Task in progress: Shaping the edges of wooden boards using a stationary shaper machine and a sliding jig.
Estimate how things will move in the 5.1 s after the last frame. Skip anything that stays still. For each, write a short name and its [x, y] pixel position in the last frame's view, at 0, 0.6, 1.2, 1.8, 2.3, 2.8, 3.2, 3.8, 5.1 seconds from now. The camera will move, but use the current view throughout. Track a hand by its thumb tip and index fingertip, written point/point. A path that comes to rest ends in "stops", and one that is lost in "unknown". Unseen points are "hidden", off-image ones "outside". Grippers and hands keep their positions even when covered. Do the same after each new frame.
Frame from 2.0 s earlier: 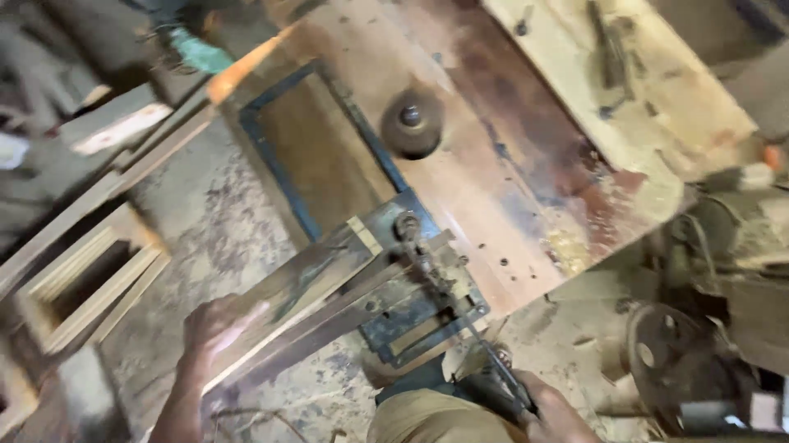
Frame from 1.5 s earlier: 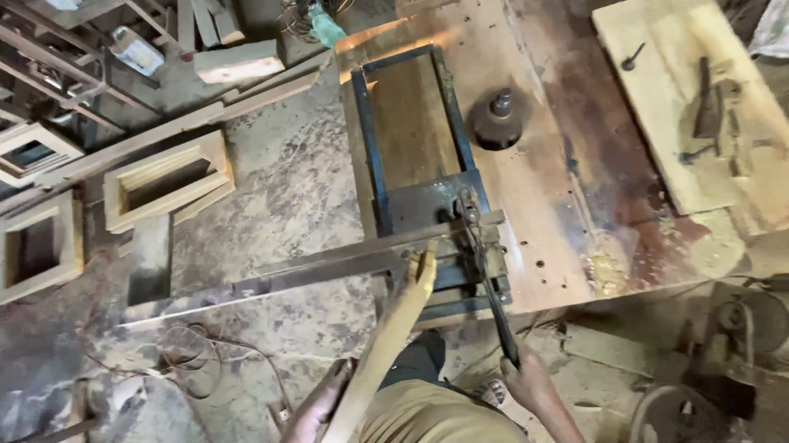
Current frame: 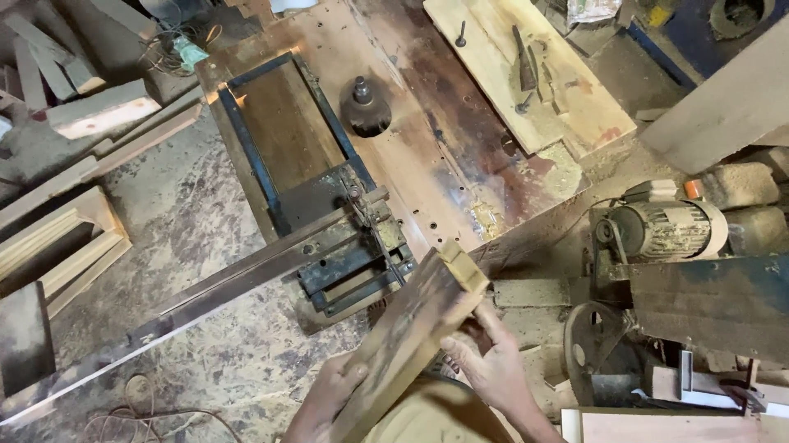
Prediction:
wooden board with dark grain: [404, 345] [390, 360] [401, 366] [540, 406] outside [484, 412] [482, 398] [488, 395] [255, 238]
left hand: [366, 363]/[364, 379] [350, 416]/[321, 383] [362, 401]/[343, 384] [449, 387]/[453, 376] [481, 410]/[482, 405] [408, 366]/[413, 358] [449, 364]/[455, 407] [453, 364]/[423, 386] [248, 222]/[244, 230]
right hand: [445, 344]/[454, 299] [520, 338]/[462, 274] [538, 343]/[483, 291] outside/[681, 414] outside/[687, 439] outside outside/[560, 391] [577, 426]/[569, 391] [416, 344]/[430, 330]

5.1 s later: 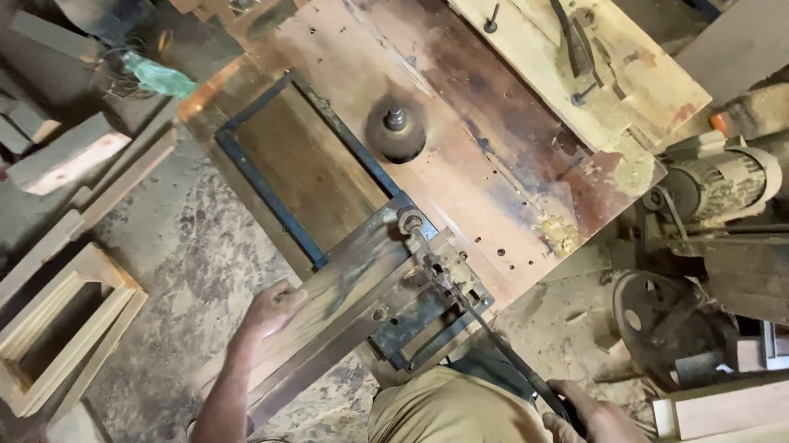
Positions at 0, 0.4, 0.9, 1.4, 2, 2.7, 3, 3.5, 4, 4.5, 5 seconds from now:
wooden board with dark grain: [314, 308] [343, 292] [344, 282] [351, 275] [342, 281] [326, 283] [305, 258] [297, 245] [291, 236] [286, 231] [279, 223]
sliding jig with toggle clamp and long fence: [404, 293] [408, 286] [400, 289] [392, 291] [409, 296] [397, 272] [371, 251] [362, 241] [356, 234] [349, 232] [344, 224]
left hand: [304, 293]/[299, 299] [343, 261]/[319, 257] [338, 267]/[314, 263] [348, 256]/[325, 259] [343, 260]/[318, 256] [378, 288]/[325, 249] [358, 261]/[304, 224] [345, 247]/[294, 211] [339, 237]/[287, 205] [334, 232]/[283, 199] [328, 226]/[278, 194]
right hand: [544, 414]/[547, 386] [536, 434]/[544, 402] unknown

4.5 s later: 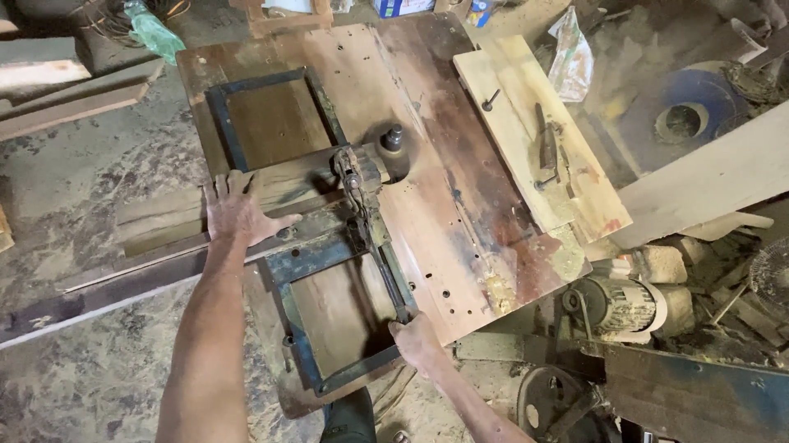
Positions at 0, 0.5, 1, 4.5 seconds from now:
wooden board with dark grain: [253, 199] [249, 189] [245, 182] [291, 276]
sliding jig with toggle clamp and long fence: [317, 223] [314, 214] [310, 206] hidden
left hand: [302, 218]/[262, 169] [299, 209]/[259, 162] [296, 201]/[256, 154] [324, 336]/[290, 250]
right hand: [390, 332]/[399, 311] [386, 319]/[399, 301] [389, 320]/[392, 292] unknown

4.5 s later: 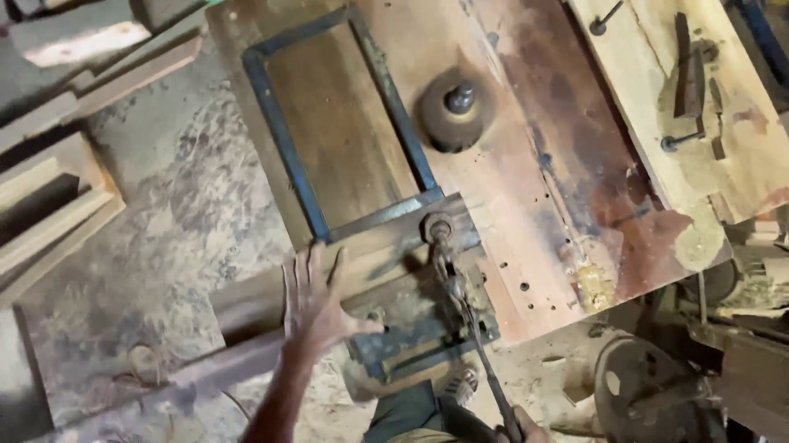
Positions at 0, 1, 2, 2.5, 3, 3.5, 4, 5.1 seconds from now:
wooden board with dark grain: [345, 271] [319, 211] [314, 197] [314, 194] [312, 186] [310, 172] [305, 141] [280, 307]
sliding jig with toggle clamp and long fence: hidden [375, 237] [369, 225] [369, 221] [366, 214] [361, 202] [354, 178] [407, 306]
left hand: [384, 330]/[342, 244] [355, 241]/[321, 182] [346, 226]/[312, 169] [345, 221]/[311, 164] [341, 213]/[309, 156] [333, 200]/[305, 154] [322, 176]/[292, 130] [232, 313]/[213, 323]

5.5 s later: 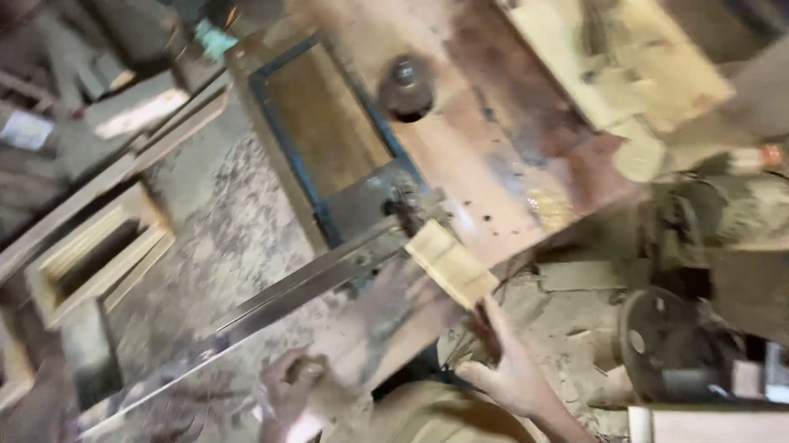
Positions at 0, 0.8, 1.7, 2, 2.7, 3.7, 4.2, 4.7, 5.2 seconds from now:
wooden board with dark grain: [388, 326] [520, 401] [522, 403] outside [455, 344] [366, 417] [461, 412] [259, 316] [305, 246]
left hand: [316, 368]/[314, 355] [428, 417]/[413, 411] [441, 372]/[414, 388] unknown
right hand: [460, 360]/[479, 302] outside/[610, 409] outside/[650, 426] outside/[615, 433] [512, 405]/[512, 371] outside outside [481, 340]/[476, 291] [494, 358]/[498, 322]

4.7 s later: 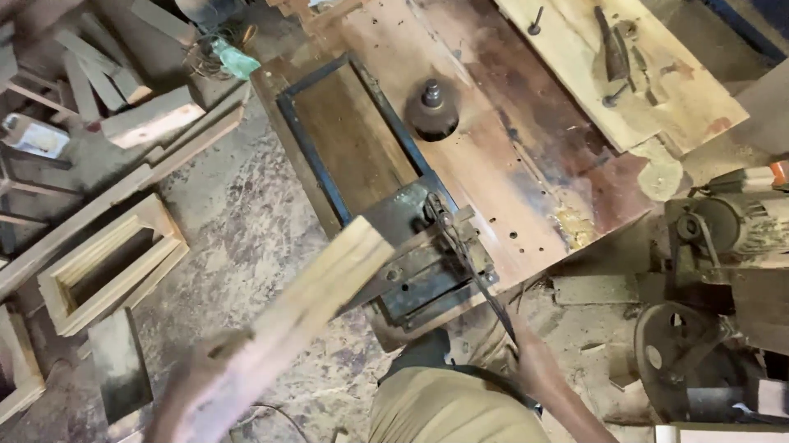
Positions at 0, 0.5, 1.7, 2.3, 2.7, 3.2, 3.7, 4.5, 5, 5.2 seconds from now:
wooden board with dark grain: [290, 326] [331, 257] [373, 242] [368, 243] [354, 231] [338, 207] [332, 201] [331, 194] stops
sliding jig with toggle clamp and long fence: [417, 255] [411, 251] [416, 266] [427, 272] [412, 243] [391, 219] [388, 212] [385, 205] stops
left hand: [245, 337]/[245, 331] [298, 254]/[300, 257] [356, 234]/[341, 237] [389, 268]/[350, 221] [383, 252]/[350, 209] [367, 224]/[334, 186] [364, 218]/[329, 185] [357, 211]/[326, 182] stops
right hand: [507, 351]/[502, 303] [526, 369]/[527, 333] [508, 366]/[523, 345] [520, 359]/[522, 364] [495, 332]/[505, 327] [485, 305]/[488, 296] [469, 296]/[474, 300] [465, 290]/[467, 297] [458, 283]/[459, 290] [459, 283]/[458, 290]

